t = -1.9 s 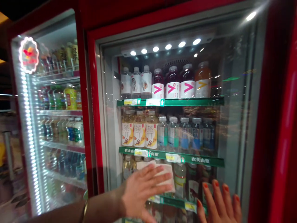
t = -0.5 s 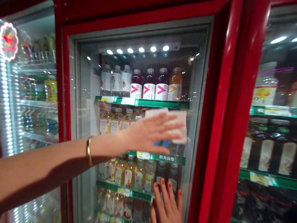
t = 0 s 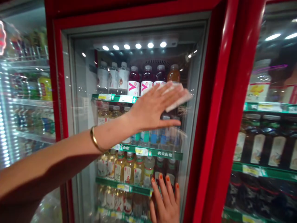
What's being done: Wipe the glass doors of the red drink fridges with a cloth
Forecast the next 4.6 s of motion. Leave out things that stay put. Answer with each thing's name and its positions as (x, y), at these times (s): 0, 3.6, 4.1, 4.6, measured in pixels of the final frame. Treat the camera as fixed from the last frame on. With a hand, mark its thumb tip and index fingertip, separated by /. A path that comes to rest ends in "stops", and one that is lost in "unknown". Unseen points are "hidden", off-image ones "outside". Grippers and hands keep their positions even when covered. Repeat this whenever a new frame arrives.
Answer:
white wiping cloth: (174, 97) (128, 205) (128, 198) (155, 170)
left hand: (182, 138)/(187, 105) (136, 215)/(123, 196) (113, 220)/(127, 192) (94, 165)/(87, 152)
right hand: (153, 195)/(152, 181) (156, 213)/(148, 198) (118, 206)/(127, 182) (132, 187)/(138, 169)

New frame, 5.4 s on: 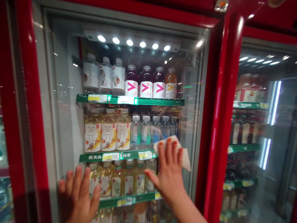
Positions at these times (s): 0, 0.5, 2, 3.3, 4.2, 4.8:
white wiping cloth: (173, 152) (128, 165) (130, 119) (167, 182) (181, 205) (184, 187)
left hand: (98, 180)/(88, 170) (98, 181)/(87, 170) (93, 191)/(74, 184) (97, 184)/(88, 171) stops
right hand: (145, 175)/(159, 150) (110, 189)/(115, 158) (113, 142)/(109, 121) (150, 186)/(157, 171) (166, 209)/(182, 197) (162, 191)/(178, 180)

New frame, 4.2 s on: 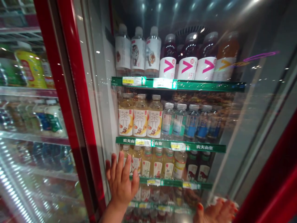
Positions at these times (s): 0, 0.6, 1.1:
white wiping cloth: (223, 206) (237, 194) (210, 183)
right hand: (201, 203)/(224, 199) (202, 189)/(228, 184) (186, 182)/(202, 169)

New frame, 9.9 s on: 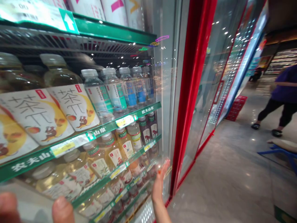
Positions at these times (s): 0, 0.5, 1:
white wiping cloth: (166, 169) (168, 163) (140, 182)
right hand: (157, 171)/(164, 157) (162, 168)/(163, 153) (121, 203)/(127, 182)

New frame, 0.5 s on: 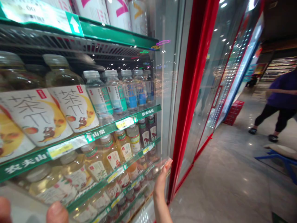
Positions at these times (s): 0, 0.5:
white wiping cloth: (167, 167) (139, 187)
right hand: (161, 172)/(162, 156) (118, 208)/(125, 187)

